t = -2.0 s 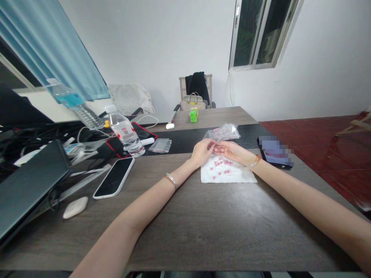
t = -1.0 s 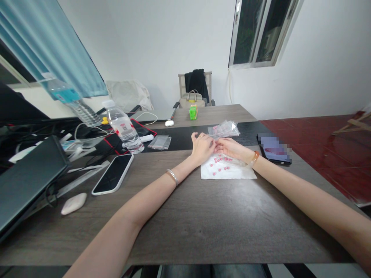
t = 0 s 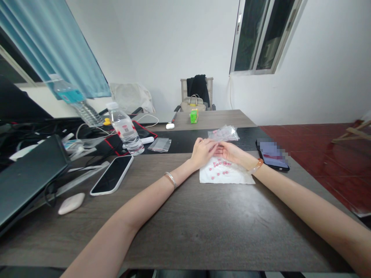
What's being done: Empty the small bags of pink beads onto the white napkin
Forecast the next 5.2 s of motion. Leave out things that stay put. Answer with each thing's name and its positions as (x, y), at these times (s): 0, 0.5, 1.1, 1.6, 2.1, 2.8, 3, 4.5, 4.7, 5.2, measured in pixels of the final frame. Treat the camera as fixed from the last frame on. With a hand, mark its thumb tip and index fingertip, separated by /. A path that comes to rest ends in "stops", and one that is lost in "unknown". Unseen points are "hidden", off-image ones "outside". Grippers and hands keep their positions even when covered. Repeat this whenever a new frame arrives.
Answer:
small clear bag of pink beads: (217, 147) (216, 143) (218, 142) (215, 139) (216, 139) (217, 138) (217, 137) (216, 135) (216, 135) (213, 134)
left hand: (217, 145)/(218, 145) (204, 136)/(201, 132) (210, 135)/(212, 139) (209, 136)/(208, 136) (210, 135)/(209, 135) (211, 139)/(209, 133) (210, 137)/(208, 133) (211, 140)/(210, 132) (210, 139)/(210, 133) (208, 135)/(208, 131)

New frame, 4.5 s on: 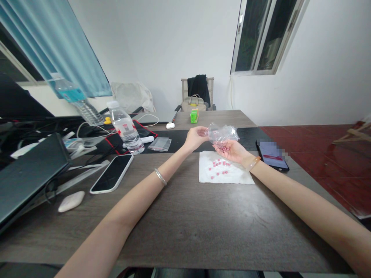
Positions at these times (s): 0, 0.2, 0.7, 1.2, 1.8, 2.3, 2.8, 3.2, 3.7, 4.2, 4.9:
small clear bag of pink beads: (216, 134) (216, 135) (213, 134) (182, 134) (164, 144) stops
left hand: (211, 139)/(210, 132) (210, 138)/(210, 133) (208, 134)/(208, 130) (183, 124)/(183, 123) (165, 139)/(165, 138) (170, 134)/(166, 134) (177, 139)/(172, 135) (175, 143)/(175, 137) (174, 140)/(174, 136) (173, 137)/(175, 133) (193, 155)/(194, 158)

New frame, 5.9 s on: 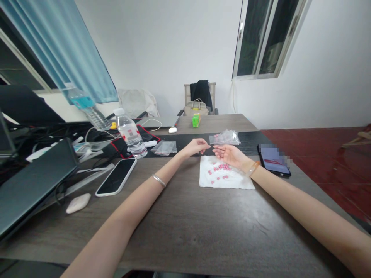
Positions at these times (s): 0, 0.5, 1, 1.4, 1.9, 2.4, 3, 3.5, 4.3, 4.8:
small clear bag of pink beads: (216, 139) (215, 141) (216, 142) (216, 143) (217, 146) stops
left hand: (211, 147)/(208, 149) (211, 145)/(213, 145) (214, 144)/(217, 145) (214, 146)/(216, 148) (218, 147)/(217, 148) (217, 149)/(220, 149) (218, 146)/(219, 148) stops

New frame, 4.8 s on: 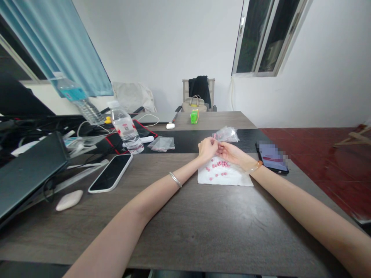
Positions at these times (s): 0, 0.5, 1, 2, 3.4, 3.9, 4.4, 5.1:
small clear bag of pink beads: (218, 143) (220, 144) (223, 142) (218, 138) (214, 139) (214, 136) (205, 137) hidden
left hand: (215, 141)/(217, 143) (219, 140)/(220, 140) (222, 147)/(225, 141) (217, 147)/(218, 130) (205, 140)/(207, 135) (206, 137)/(207, 133) (198, 131)/(200, 130) unknown
right hand: (216, 145)/(215, 142) (220, 144)/(224, 143) (222, 145)/(226, 144) (219, 143)/(218, 138) (219, 149)/(215, 142) stops

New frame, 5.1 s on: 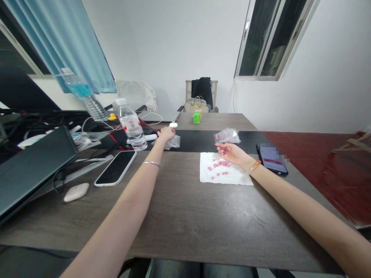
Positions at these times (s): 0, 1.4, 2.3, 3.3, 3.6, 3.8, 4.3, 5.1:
right hand: (219, 147)/(218, 144) (217, 148)/(216, 146) (217, 149)/(215, 147) (217, 149)/(215, 147) (218, 148)/(216, 146) (220, 145)/(217, 144) (227, 141)/(230, 142) (224, 142)/(223, 146)

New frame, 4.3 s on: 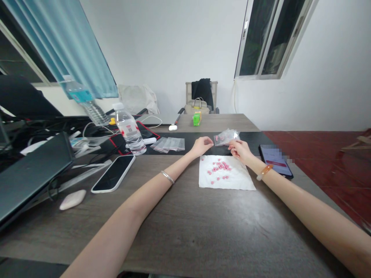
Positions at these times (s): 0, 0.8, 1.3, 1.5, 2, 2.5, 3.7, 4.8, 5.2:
small clear bag of pink beads: (220, 140) (221, 140) (222, 144) (222, 146) (220, 144) (218, 147) (221, 148) (223, 148) (225, 145)
left hand: (213, 144)/(213, 144) (218, 144)/(218, 144) (219, 147)/(218, 146) (219, 148)/(219, 147) (218, 146)/(217, 145) (218, 149)/(215, 149) (219, 150)/(218, 149) (218, 144)/(217, 149) (220, 139)/(216, 144)
right hand: (228, 143)/(231, 144) (225, 144)/(223, 148) (219, 147)/(220, 148) (217, 146)/(219, 149) (217, 146)/(218, 147) (216, 145)/(218, 150) (218, 147)/(219, 152) (220, 147)/(222, 152) (221, 144)/(224, 148)

